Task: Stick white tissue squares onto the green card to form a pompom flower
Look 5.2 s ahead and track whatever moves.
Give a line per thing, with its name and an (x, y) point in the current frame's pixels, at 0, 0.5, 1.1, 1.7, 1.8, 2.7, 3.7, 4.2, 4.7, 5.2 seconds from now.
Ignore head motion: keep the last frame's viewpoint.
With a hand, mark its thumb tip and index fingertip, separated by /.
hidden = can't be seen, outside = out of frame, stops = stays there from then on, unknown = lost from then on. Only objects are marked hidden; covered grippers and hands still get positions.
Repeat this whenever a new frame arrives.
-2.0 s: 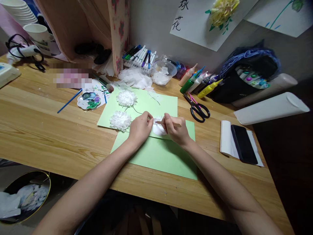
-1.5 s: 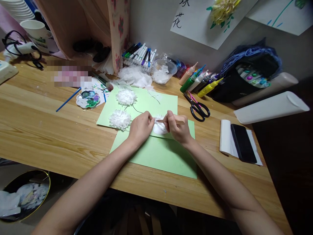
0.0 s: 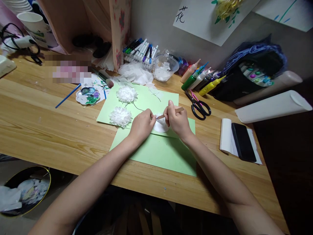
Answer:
wooden craft stick: (170, 114) (182, 116) (186, 118) (187, 117) (187, 117) (189, 129) (186, 121) (184, 120) (184, 120) (190, 120)
bunch of white tissue squares: (140, 74) (140, 74) (140, 74) (140, 74) (140, 74) (140, 74) (140, 72) (140, 71) (144, 69) (168, 91)
white tissue square: hidden hidden (151, 83) (163, 95) (168, 118) (161, 123) hidden hidden hidden hidden
left hand: (154, 116)/(153, 119) (154, 117)/(153, 120) (149, 84)/(147, 83) (164, 93)/(159, 97) (168, 113)/(164, 116) (156, 119)/(155, 120) (153, 60)/(155, 59) (136, 66)/(136, 61) (135, 61)/(138, 63) (164, 90)/(168, 89)
right hand: (167, 101)/(167, 121) (186, 102)/(176, 122) (199, 108)/(190, 122) (204, 107)/(191, 122) (205, 107)/(192, 122) (196, 122)/(183, 136) (181, 118)/(176, 119) (182, 116)/(175, 122) (181, 117)/(175, 123) (188, 116)/(180, 122)

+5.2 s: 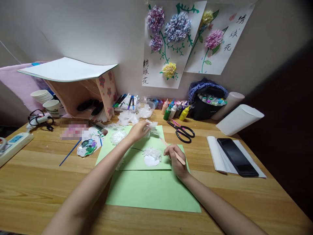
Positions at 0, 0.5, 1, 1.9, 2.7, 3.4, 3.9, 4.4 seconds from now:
wooden craft stick: (173, 151) (176, 151) (176, 150) (170, 168) (165, 164) (161, 148) (166, 154) (158, 149)
left hand: (148, 129)/(151, 126) (153, 130)/(153, 130) (152, 121)/(152, 123) (148, 158)/(150, 158) (146, 152)/(148, 153) (140, 152)/(144, 152) stops
right hand: (170, 148)/(166, 155) (174, 146)/(169, 153) (174, 146)/(169, 153) (171, 166)/(168, 177) (163, 160)/(161, 170) (156, 138)/(157, 152) (162, 143)/(161, 157) (153, 140)/(156, 155)

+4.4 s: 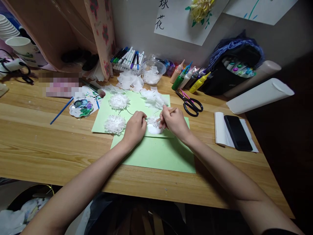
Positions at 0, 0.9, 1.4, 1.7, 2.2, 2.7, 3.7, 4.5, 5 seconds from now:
wooden craft stick: (166, 116) (169, 101) (180, 109) (176, 126) (174, 130) (176, 136) (171, 135) (176, 130) (175, 129)
white tissue square: hidden (159, 103) (163, 109) (161, 127) (158, 128) stops
left hand: (143, 119)/(147, 119) (142, 118)/(146, 119) (146, 116)/(150, 114) (160, 128)/(157, 133) (159, 133)/(156, 136) (153, 128)/(153, 130) (156, 125)/(154, 128) stops
right hand: (161, 105)/(162, 122) (163, 104)/(165, 105) (169, 111)/(175, 113) (166, 130)/(173, 131) (165, 136)/(170, 136) (182, 133)/(168, 134) (172, 131)/(165, 138) (179, 120)/(169, 132) (178, 121)/(169, 132)

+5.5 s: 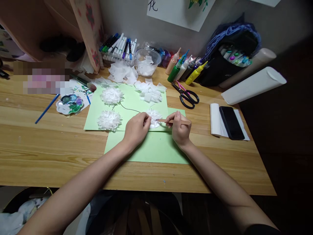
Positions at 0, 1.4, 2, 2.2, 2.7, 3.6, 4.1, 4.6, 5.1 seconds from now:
wooden craft stick: (173, 121) (170, 122) (170, 112) (178, 113) (168, 97) (173, 113) (173, 114) (175, 115) (176, 116)
white tissue square: hidden hidden hidden hidden (158, 97) (154, 118) (153, 117) (155, 116) (156, 118)
left hand: (150, 118)/(150, 121) (148, 116)/(148, 121) (148, 117)/(147, 122) (148, 117)/(147, 123) (146, 116)/(145, 124) (150, 115)/(151, 111) (149, 112)/(149, 114) (150, 115)/(149, 112) (148, 109)/(149, 103)
right hand: (177, 111)/(166, 123) (172, 115)/(163, 126) (171, 100)/(165, 115) (183, 99)/(171, 114) (160, 100)/(163, 100) (162, 117)/(168, 118) (161, 118)/(167, 119) (162, 117)/(169, 119) (164, 119)/(169, 122)

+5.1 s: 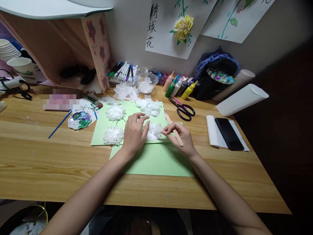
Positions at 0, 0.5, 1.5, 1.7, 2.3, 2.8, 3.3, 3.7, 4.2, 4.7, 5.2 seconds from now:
wooden craft stick: (174, 129) (170, 134) (168, 138) (167, 136) (162, 122) (168, 127) (166, 126) (162, 125) (182, 127) (187, 128) (182, 132)
white tissue square: hidden (140, 120) (140, 120) (140, 120) (140, 120) (140, 120) (140, 120) (140, 120) (140, 120) (143, 117) (149, 133)
left hand: (148, 123)/(150, 118) (156, 135)/(155, 138) (153, 130)/(152, 131) (146, 124)/(147, 128) (142, 124)/(144, 130) (141, 125)/(143, 131) (141, 125)/(143, 131) (142, 125)/(143, 131) (137, 119)/(140, 120) (142, 117)/(141, 118) (147, 133)/(147, 132)
right hand: (163, 132)/(168, 134) (161, 139)/(164, 139) (167, 134)/(162, 142) (166, 130)/(161, 140) (157, 112)/(158, 127) (168, 115)/(163, 129) (166, 115)/(162, 129) (158, 115)/(158, 129) (190, 116)/(179, 126) (196, 119)/(185, 129) (187, 122)/(177, 134)

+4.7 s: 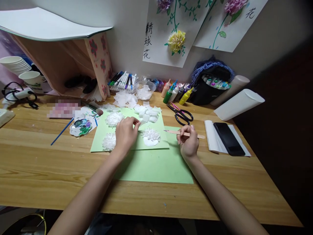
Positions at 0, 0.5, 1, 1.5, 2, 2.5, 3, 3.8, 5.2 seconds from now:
wooden craft stick: (184, 134) (179, 137) (174, 141) (171, 141) (159, 144) (158, 143) (157, 142) (153, 130) (156, 134)
white tissue square: (141, 123) (148, 139) (146, 138) (148, 139) stops
left hand: (140, 123)/(140, 124) (145, 139)/(146, 138) (140, 136)/(141, 134) (143, 137)/(143, 134) (142, 137)/(144, 133) (142, 136)/(144, 132) (142, 135)/(144, 131) (142, 136)/(143, 130) (142, 136)/(142, 129)
right hand: (192, 125)/(182, 135) (183, 128)/(175, 139) (177, 132)/(169, 142) (174, 134)/(166, 142) (156, 141)/(154, 146) (155, 139)/(153, 145) (154, 138)/(153, 146) (149, 121)/(150, 134) (154, 125)/(152, 136)

